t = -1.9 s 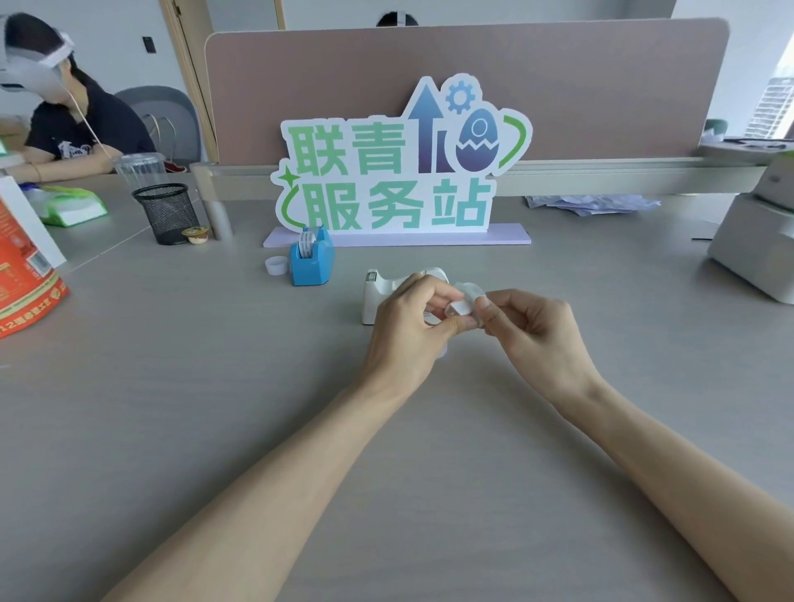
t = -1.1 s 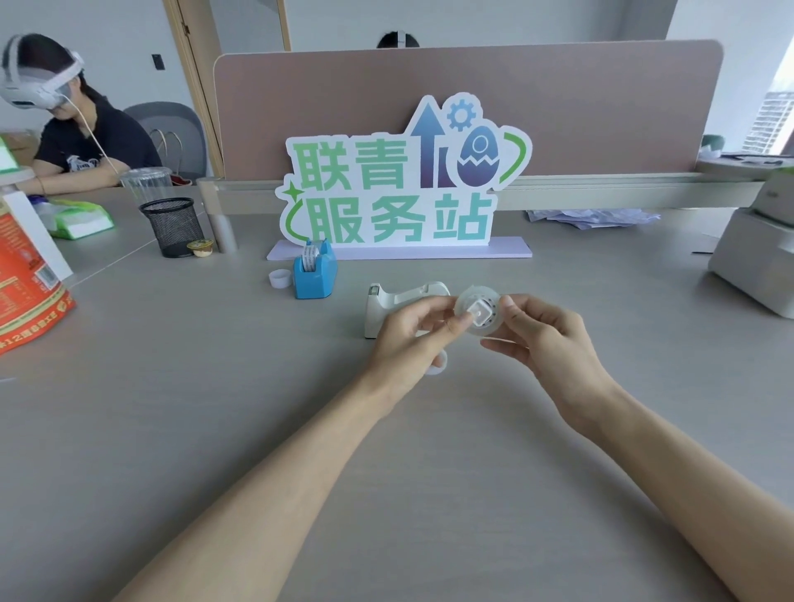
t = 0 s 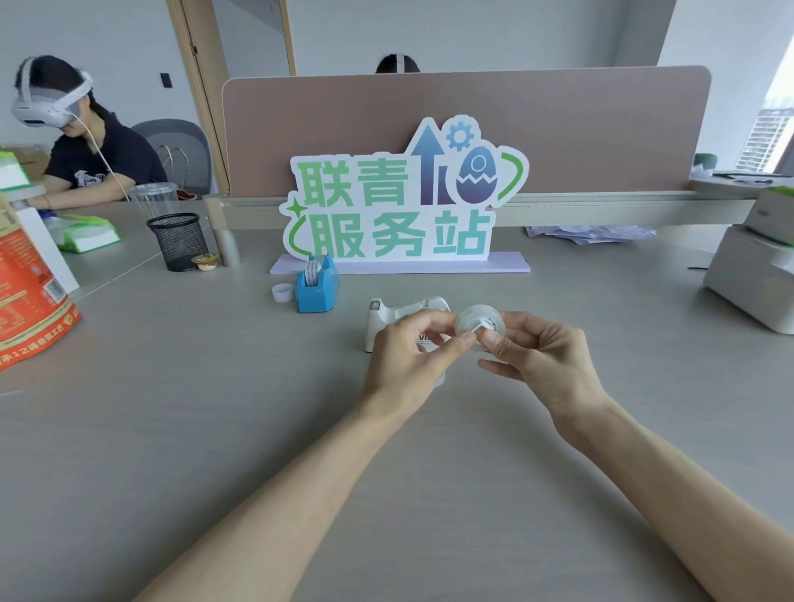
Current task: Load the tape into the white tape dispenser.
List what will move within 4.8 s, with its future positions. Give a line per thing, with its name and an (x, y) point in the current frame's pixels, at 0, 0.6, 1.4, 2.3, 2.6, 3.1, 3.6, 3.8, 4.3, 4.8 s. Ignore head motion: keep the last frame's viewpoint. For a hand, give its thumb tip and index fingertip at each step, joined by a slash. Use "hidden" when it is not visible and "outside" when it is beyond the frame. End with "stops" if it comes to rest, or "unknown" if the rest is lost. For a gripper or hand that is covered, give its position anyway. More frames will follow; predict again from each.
clear tape roll with white hub: (480, 326) (488, 326) (476, 329) (482, 330) (477, 333) (444, 290) (422, 301) (423, 304) stops
left hand: (471, 332)/(467, 329) (466, 322)/(469, 322) (446, 327)/(448, 334) (449, 317)/(454, 324) (445, 323)/(437, 309) (401, 284)/(401, 279) (383, 297)/(382, 288) stops
right hand: (483, 332)/(480, 321) (484, 336)/(486, 315) (475, 343)/(477, 320) (480, 338)/(489, 312) (474, 338)/(481, 314) (452, 291)/(438, 270) (443, 295)/(421, 280) (446, 298)/(422, 283) (455, 301)/(425, 287) (454, 312)/(424, 296)

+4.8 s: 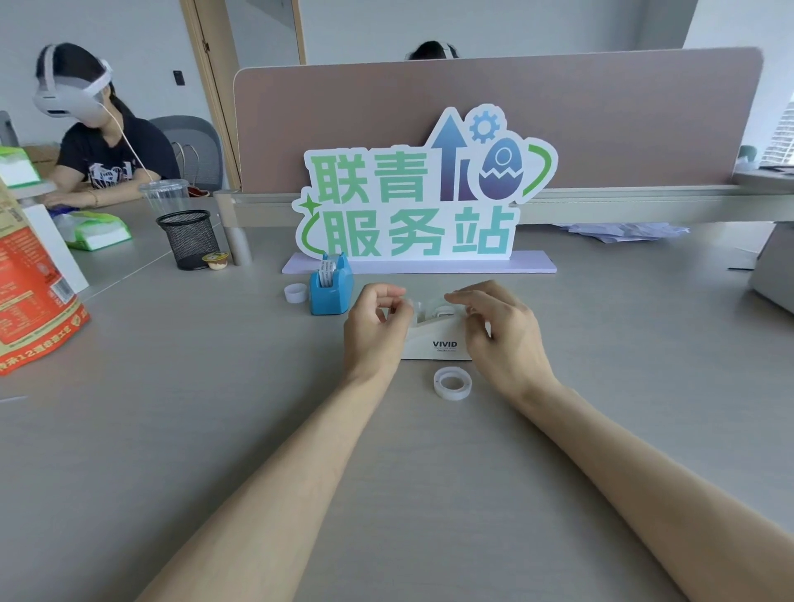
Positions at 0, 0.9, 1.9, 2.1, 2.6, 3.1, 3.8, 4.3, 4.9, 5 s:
clear tape roll with white hub: (444, 313) (443, 313) (443, 313) (443, 313) (443, 313) (443, 313) (441, 309) (427, 310) (406, 270) (405, 268)
white tape dispenser: (438, 336) (438, 336) (438, 336) (438, 336) (438, 336) (438, 336) (426, 328) (424, 328) (407, 285) (405, 282)
left hand: (407, 301)/(404, 290) (377, 301)/(358, 292) (375, 312)/(362, 300) (377, 314)/(365, 304) (384, 312)/(366, 304) (365, 319)/(375, 300) (356, 332)/(382, 306) (422, 314)/(418, 304) (398, 288)/(401, 281) (397, 285)/(399, 278)
right hand: (481, 317)/(449, 299) (447, 321)/(442, 287) (442, 326)/(443, 287) (443, 324)/(443, 287) (444, 326)/(445, 286) (443, 327)/(445, 285) (434, 342)/(464, 277) (436, 339)/(431, 317) (407, 294)/(420, 309) (405, 291)/(418, 304)

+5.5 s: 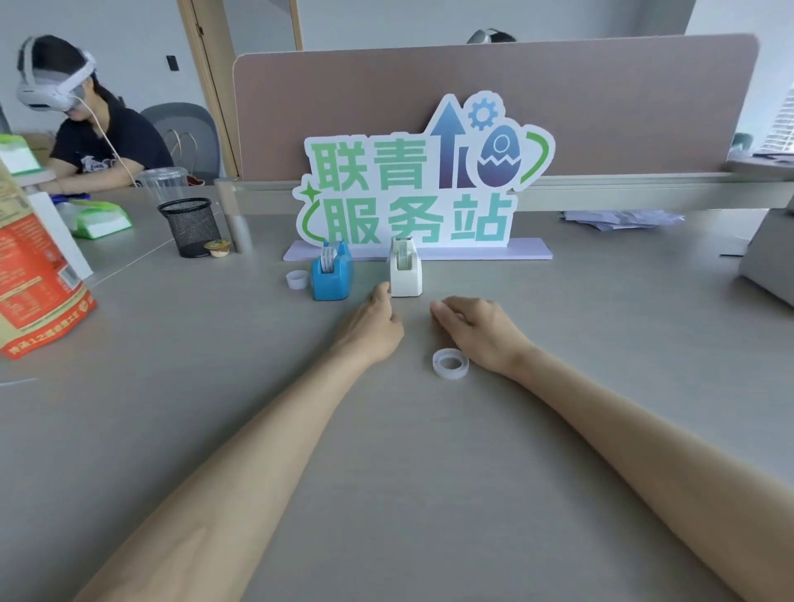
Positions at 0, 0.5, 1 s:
small whitish tape roll: (450, 364) (464, 311) (456, 280)
left hand: (391, 312)/(389, 288) (388, 323)/(406, 308) (388, 327)/(407, 308)
right hand: (436, 304)/(459, 333) (458, 315)/(469, 287) (450, 279)/(467, 264)

